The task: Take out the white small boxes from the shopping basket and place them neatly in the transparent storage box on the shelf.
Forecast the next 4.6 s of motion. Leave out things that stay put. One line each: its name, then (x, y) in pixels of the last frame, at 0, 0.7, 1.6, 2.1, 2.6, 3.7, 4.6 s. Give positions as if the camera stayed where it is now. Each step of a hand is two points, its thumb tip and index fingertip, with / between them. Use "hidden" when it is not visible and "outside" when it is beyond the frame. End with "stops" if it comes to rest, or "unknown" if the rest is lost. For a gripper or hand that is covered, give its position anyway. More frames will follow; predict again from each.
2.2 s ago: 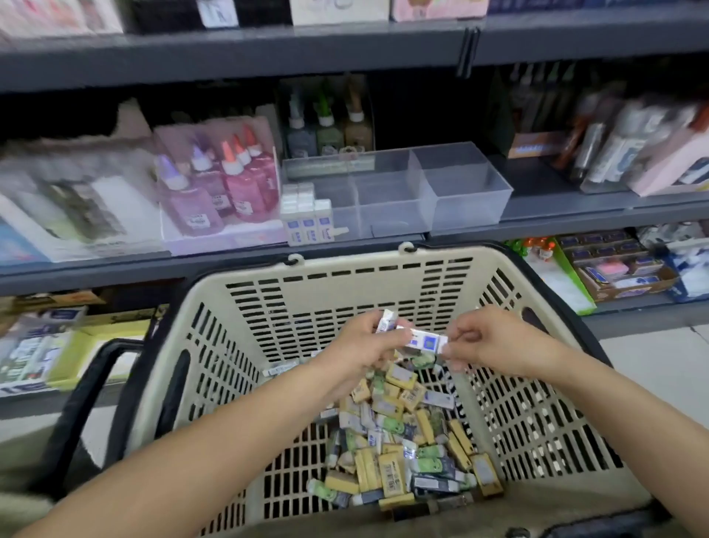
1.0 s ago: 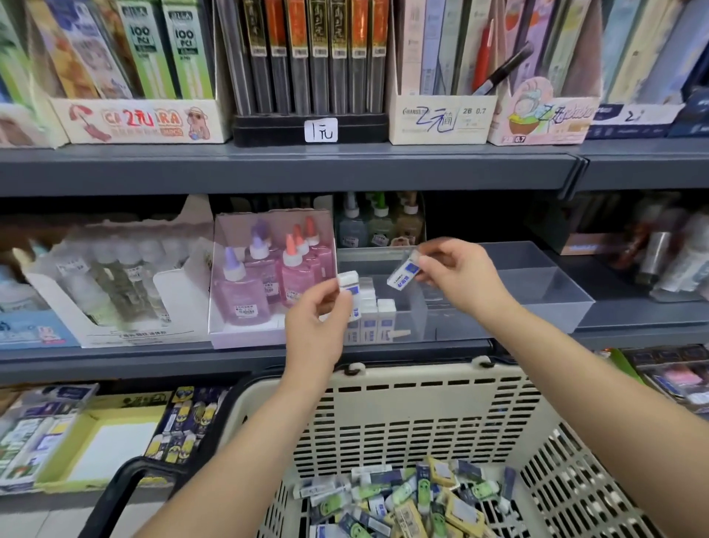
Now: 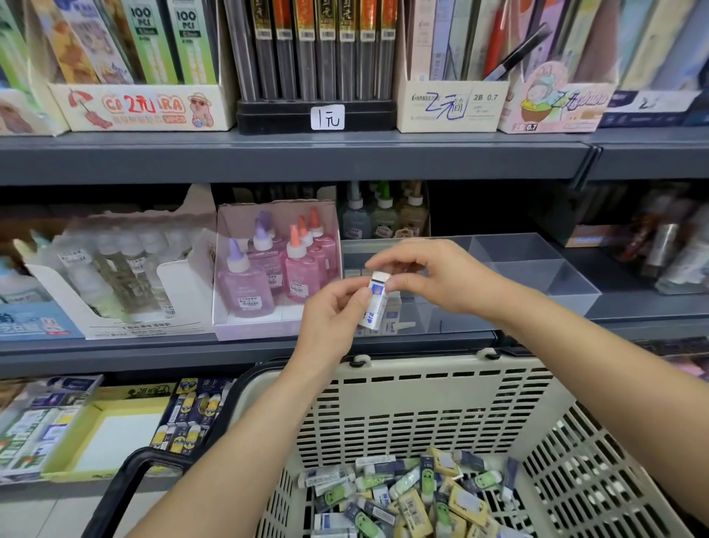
small white box with blue label: (376, 302) (389, 286) hidden hidden hidden hidden hidden
bunch of small white boxes: hidden hidden hidden hidden hidden (349, 506) (372, 516)
left hand: (365, 288)/(377, 278) (364, 308)/(343, 277) (374, 353)/(368, 330) (340, 487)/(341, 472) outside/(339, 516) (357, 512)/(341, 495) (390, 495)/(390, 498)
right hand: (382, 284)/(366, 270) (392, 275)/(387, 282) (429, 297)/(420, 298) outside/(362, 510) (427, 498)/(430, 502) outside (374, 510)/(376, 511)

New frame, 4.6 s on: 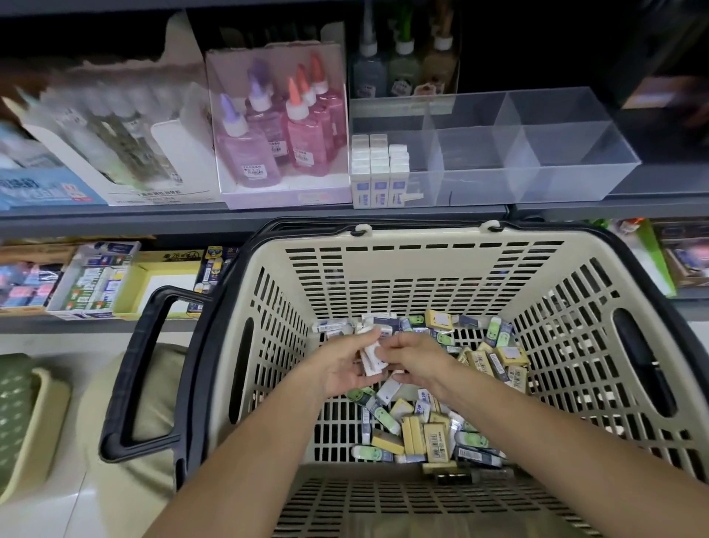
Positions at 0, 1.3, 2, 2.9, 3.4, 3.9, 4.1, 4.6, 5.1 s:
bunch of small white boxes: (371, 353) (329, 391) (350, 368) (349, 364) (366, 370) (353, 363) (356, 355) (355, 296) (353, 184)
small white box with blue label: hidden hidden hidden hidden hidden hidden hidden (417, 301) (423, 117)
left hand: (387, 340)/(387, 342) (346, 366)/(340, 375) (374, 354)/(358, 348) (372, 343)/(358, 348) (380, 335)/(390, 356) (377, 351)/(367, 354) (378, 339)/(370, 342) (380, 281)/(372, 273) (375, 161)/(361, 161)
right hand: (373, 349)/(374, 350) (334, 348)/(341, 330) (383, 375)/(383, 367) (401, 378)/(406, 359) (376, 354)/(378, 346) (428, 381)/(414, 371) (423, 382)/(415, 374) (422, 309)/(412, 292) (441, 100)/(437, 97)

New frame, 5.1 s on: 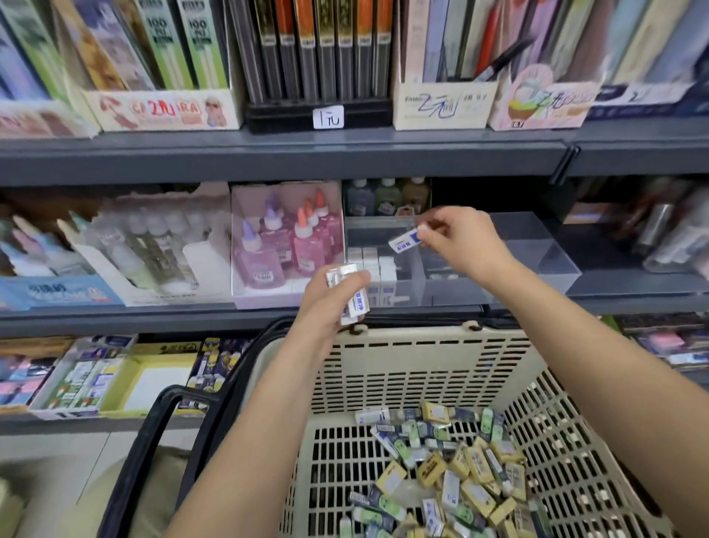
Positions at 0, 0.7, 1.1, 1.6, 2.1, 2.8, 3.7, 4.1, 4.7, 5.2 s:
bunch of small white boxes: (350, 294) (343, 298) (354, 296) (347, 294) (340, 293) (337, 291) (343, 296) (359, 304) (346, 306) (367, 316)
small white box with blue label: (405, 241) (385, 257) hidden hidden hidden hidden hidden hidden hidden hidden
small white box with blue label: hidden hidden hidden (390, 263) (408, 268) (385, 257) hidden hidden hidden hidden
small white box with blue label: hidden hidden hidden hidden hidden hidden hidden (386, 289) (401, 288) hidden
left hand: (368, 276)/(357, 275) (356, 277)/(349, 275) (371, 267)/(364, 279) (365, 277)/(359, 275) (360, 279)/(349, 274) (355, 278)/(346, 273) (360, 284)/(353, 277) (387, 294)/(384, 282) (373, 290)/(367, 287) (381, 309)/(396, 293)
right hand: (418, 230)/(415, 227) (389, 247)/(380, 247) (360, 282)/(350, 263) (402, 247)/(401, 245) (408, 257)/(409, 257) (390, 249)/(383, 243) (397, 260)/(391, 265) (387, 272)/(383, 272) (404, 273)/(402, 280) (381, 281)/(380, 284)

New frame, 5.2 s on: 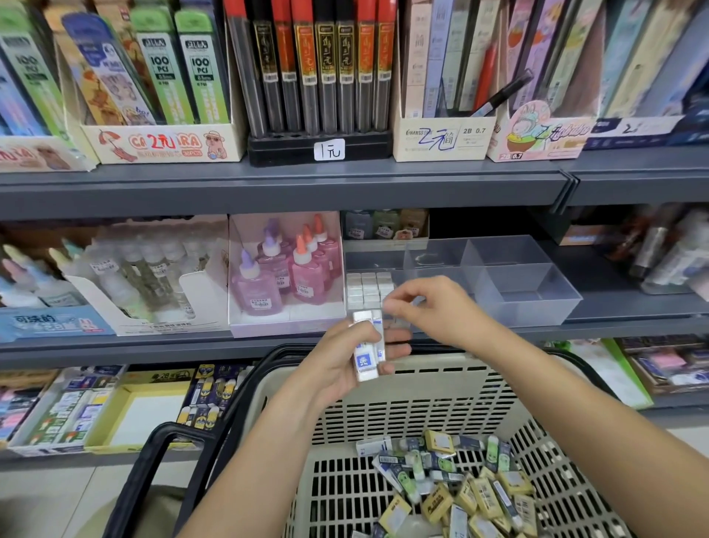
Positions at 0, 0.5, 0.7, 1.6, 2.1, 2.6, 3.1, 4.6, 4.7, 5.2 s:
bunch of small white boxes: (368, 344) (366, 341) (363, 336) (352, 330) (363, 317) (365, 312) hidden hidden hidden hidden
small white box with blue label: hidden (395, 315) (390, 308) (402, 299) hidden hidden hidden hidden hidden hidden
small white box with blue label: hidden hidden hidden hidden (379, 329) (378, 315) (411, 271) hidden hidden hidden
small white box with blue label: hidden hidden hidden hidden hidden hidden (355, 299) (406, 273) (404, 270) (401, 285)
left hand: (383, 337)/(397, 320) (388, 322)/(387, 321) (390, 325)/(378, 316) (358, 311)/(366, 310) (378, 306)/(388, 312) (390, 311)/(383, 313) (354, 292)/(362, 298) (376, 307)/(352, 281) (375, 310)/(351, 283) (368, 311)/(350, 286)
right hand: (381, 307)/(380, 311) (403, 297)/(389, 291) (401, 294)/(391, 300) (410, 288)/(400, 296) (377, 326)/(369, 297) (385, 322)/(380, 304) (415, 264)/(413, 256) (418, 259)/(414, 259) (414, 255)/(409, 257) (403, 276)/(393, 280)

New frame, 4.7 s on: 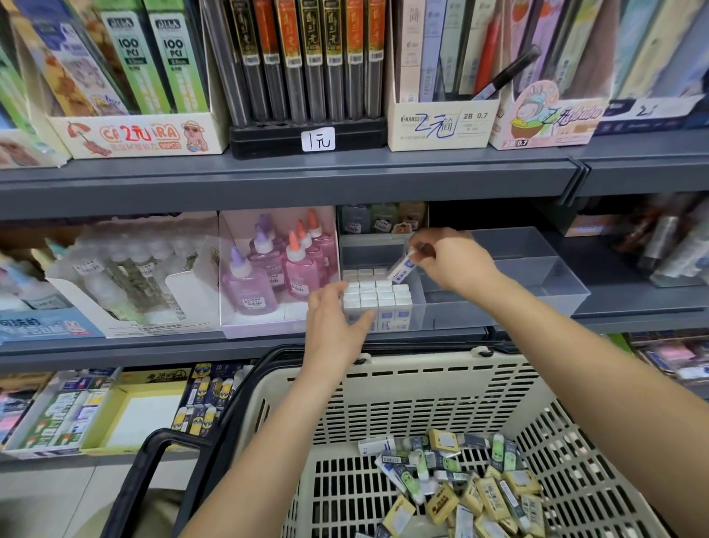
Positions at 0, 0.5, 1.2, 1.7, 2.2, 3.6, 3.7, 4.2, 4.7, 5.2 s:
small white box with blue label: (403, 266) (400, 281) (400, 284) hidden hidden hidden hidden hidden hidden hidden
bunch of small white boxes: hidden hidden hidden hidden hidden (336, 477) (331, 476) (338, 475) (375, 486) (369, 483)
small white box with blue label: hidden hidden hidden hidden hidden (372, 450) (373, 448) (379, 479) (384, 476) (383, 483)
left hand: (373, 309)/(347, 281) (366, 310)/(347, 283) (363, 312)/(344, 286) (396, 425)/(399, 423) (358, 472)/(365, 467) (341, 466)/(343, 464) (338, 464)/(342, 465) (335, 461)/(354, 465) (383, 472)/(400, 481) (393, 483)/(395, 474)
right hand: (414, 251)/(408, 252) (402, 272)/(391, 276) (415, 262)/(402, 261) (436, 450)/(432, 448) (410, 491)/(407, 502) (371, 456)/(376, 445) (381, 450)/(381, 435) (392, 481)/(379, 466) (393, 466)/(391, 460) (390, 464)/(395, 454)

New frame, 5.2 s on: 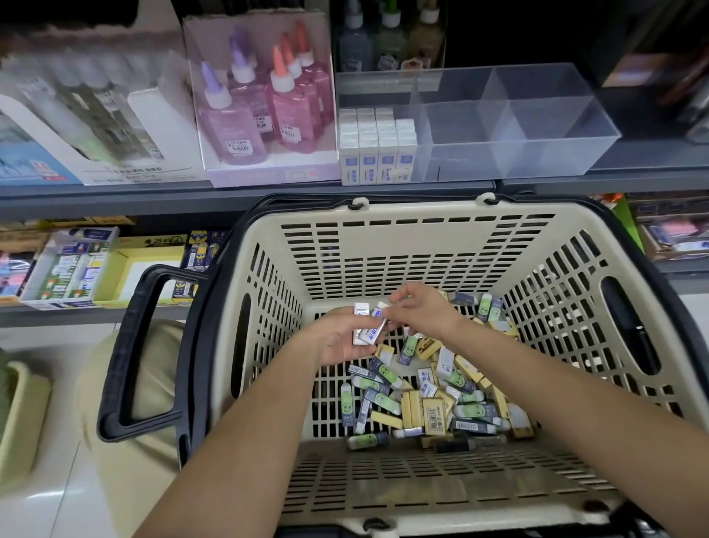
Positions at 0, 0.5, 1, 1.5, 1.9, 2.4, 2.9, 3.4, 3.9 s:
left hand: (385, 324)/(387, 318) (376, 320)/(373, 317) (375, 320)/(372, 315) (375, 316)/(373, 312) (375, 315)/(373, 310) (398, 327)/(396, 327) (386, 324)/(385, 317) (382, 324)/(385, 319) (383, 316)/(380, 313)
right hand: (383, 310)/(388, 302) (463, 344)/(463, 315) (445, 324)/(435, 321) (428, 326)/(417, 328) (408, 328)/(408, 325) (402, 322)/(397, 307) (440, 315)/(427, 296) (450, 306)/(457, 317) (446, 315)/(445, 310)

